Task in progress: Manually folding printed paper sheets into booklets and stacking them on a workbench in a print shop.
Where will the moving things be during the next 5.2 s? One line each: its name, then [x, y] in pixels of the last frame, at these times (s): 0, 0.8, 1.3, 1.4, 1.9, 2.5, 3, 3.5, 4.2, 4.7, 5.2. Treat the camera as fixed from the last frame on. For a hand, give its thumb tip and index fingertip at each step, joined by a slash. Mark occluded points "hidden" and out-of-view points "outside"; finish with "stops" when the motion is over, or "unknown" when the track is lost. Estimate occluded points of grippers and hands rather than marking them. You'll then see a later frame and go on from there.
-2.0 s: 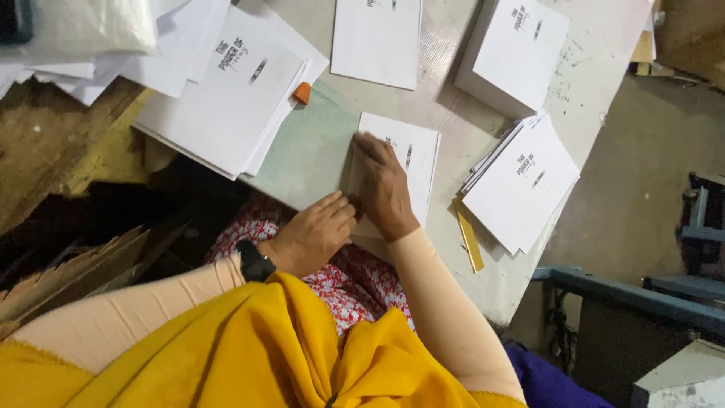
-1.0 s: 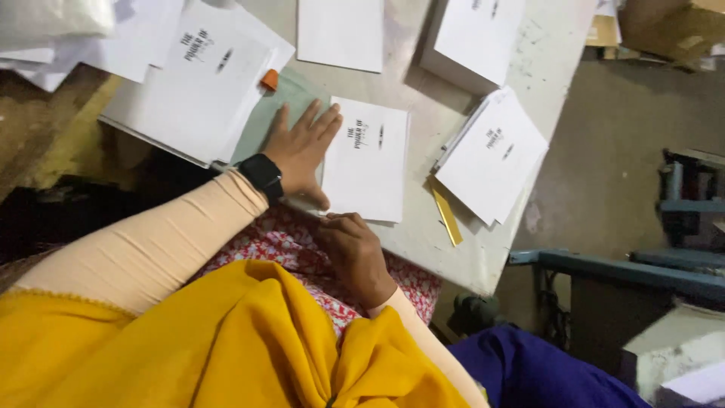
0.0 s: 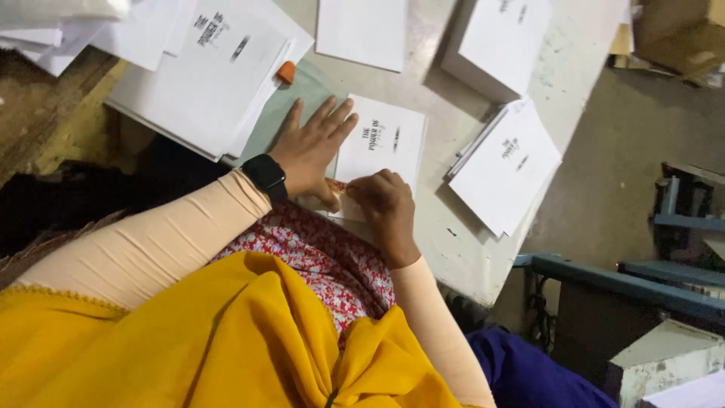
folded white printed booklet: [379, 153] [369, 162] [380, 157] [378, 161] [382, 161] [375, 158] [376, 161] [512, 174] stops
folded white printed booklet: [362, 29] [362, 29] [362, 29] [362, 29] [362, 29] [362, 29] [362, 29] outside [402, 151] [390, 158] [389, 155]
yellow ruler: [343, 188] [372, 79] [362, 143] [358, 154] [354, 238] [443, 234] stops
left hand: [339, 209]/[355, 114] [334, 210]/[348, 106] [341, 204]/[359, 113] [331, 156]/[357, 114] [355, 205]/[367, 121] [362, 234]/[367, 136] [348, 222]/[368, 133] [382, 66]/[368, 45] [382, 200]/[379, 195] [340, 209]/[351, 199] [352, 206]/[368, 180]
right hand: [347, 189]/[351, 189] [371, 83]/[382, 80] [363, 141]/[353, 137] [364, 150]/[351, 149] [366, 242]/[352, 246] [410, 211]/[436, 197] [422, 213]/[429, 206] [528, 229]/[557, 225] [451, 174]/[429, 167] [393, 185]/[428, 161] [389, 183]/[419, 163]

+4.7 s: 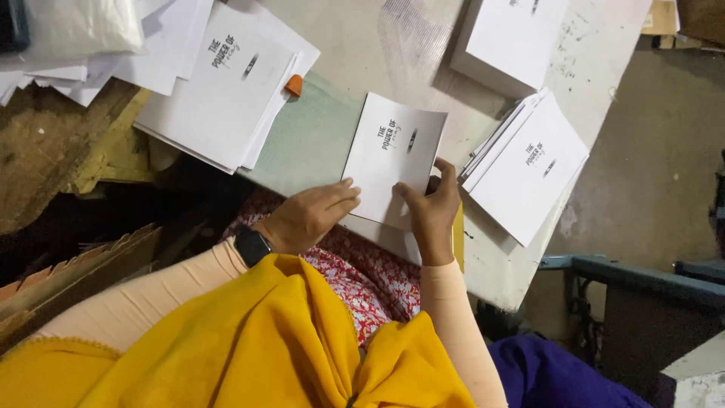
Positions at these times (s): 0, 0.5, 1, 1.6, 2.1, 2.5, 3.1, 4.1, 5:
yellow ruler: [459, 236] [459, 236] [459, 236] [459, 236] [459, 236] [459, 236] [459, 236] [450, 217] [353, 150]
left hand: [346, 212]/[356, 203] [358, 210]/[372, 183] [356, 210]/[367, 179] [343, 216]/[344, 204] [340, 219]/[349, 203] [342, 133]/[357, 125] [368, 149]/[372, 123] [342, 213]/[371, 120] [327, 216]/[336, 206]
right hand: [398, 187]/[433, 161] [394, 185]/[425, 164] [391, 185]/[425, 164] [344, 184]/[339, 161] [372, 138]/[355, 104] [362, 122]/[356, 106] [344, 185]/[337, 186] [448, 228]/[457, 225] [356, 149]/[358, 154]

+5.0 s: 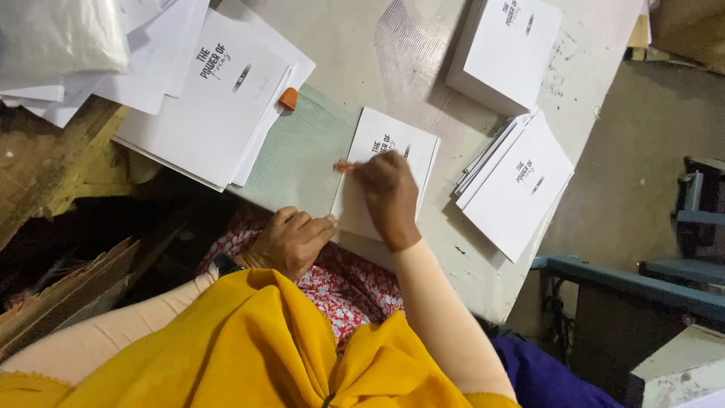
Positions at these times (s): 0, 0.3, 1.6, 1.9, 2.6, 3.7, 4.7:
folded white printed booklet: [385, 176] [382, 182] [393, 185] [379, 174] [534, 187] hidden hidden
yellow ruler: [351, 169] [371, 119] [405, 241] [413, 211] [397, 149] stops
loose pile of folded booklets: [515, 185] [515, 185] [515, 185] [515, 185] [515, 185] [507, 224] [505, 190]
left hand: [325, 239]/[334, 228] [321, 246]/[333, 233] [353, 179]/[368, 150] [349, 170]/[339, 154] [476, 169]/[473, 147] [534, 252]/[542, 207] [528, 213]/[510, 181]
right hand: [355, 169]/[358, 174] [370, 117]/[374, 120] [418, 251]/[408, 245] [419, 216]/[423, 208] [550, 223]/[584, 210] [547, 261]/[591, 248] [516, 220]/[560, 208]

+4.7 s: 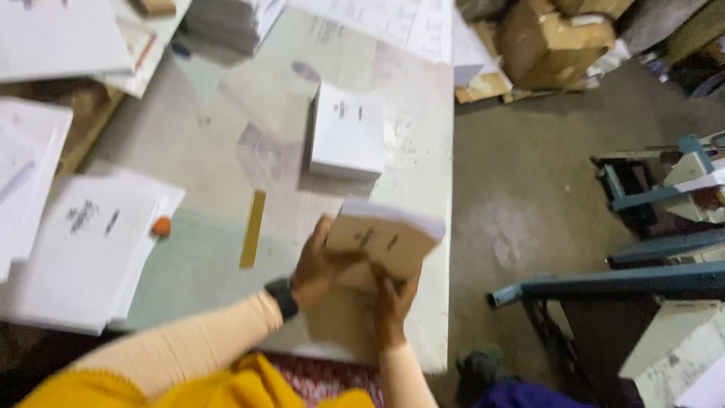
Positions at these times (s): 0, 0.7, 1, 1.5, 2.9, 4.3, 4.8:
loose pile of folded booklets: [383, 239] [349, 139] [354, 137] [378, 206] hidden hidden hidden
thick stack of folded booklets: [348, 134] [333, 115] [326, 106] [388, 178] [328, 349] [347, 296] [343, 304]
left hand: [365, 253]/[345, 232] [340, 130]/[316, 129] [352, 125]/[326, 122] [365, 205]/[346, 176] [317, 377]/[290, 291] [309, 319]/[311, 281] [315, 320]/[309, 254]
right hand: [375, 262]/[416, 239] [362, 146]/[385, 151] [366, 146]/[380, 152] [383, 223]/[408, 195] outside/[274, 363] [355, 334]/[372, 277] [367, 330]/[397, 300]

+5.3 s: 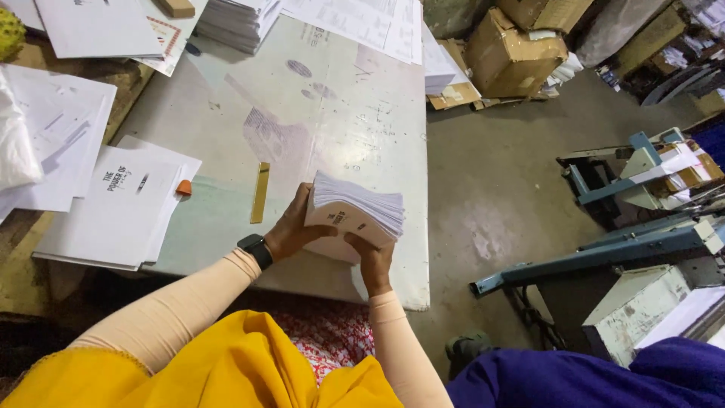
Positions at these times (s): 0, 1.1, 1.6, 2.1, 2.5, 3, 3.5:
thick stack of folded booklets: [353, 218] [293, 230] [344, 189] [327, 190] [337, 183] [412, 216] [406, 243]
left hand: [340, 230]/[327, 196] [276, 230]/[289, 222] [324, 189]/[332, 194] [311, 177]/[323, 186] [327, 180]/[330, 191] [449, 232]/[431, 237] outside
right hand: [336, 232]/[353, 212] [382, 260]/[419, 245] [405, 230]/[420, 241] [398, 207]/[417, 217] [408, 219]/[424, 227] [414, 321]/[417, 304] [537, 390]/[527, 381]

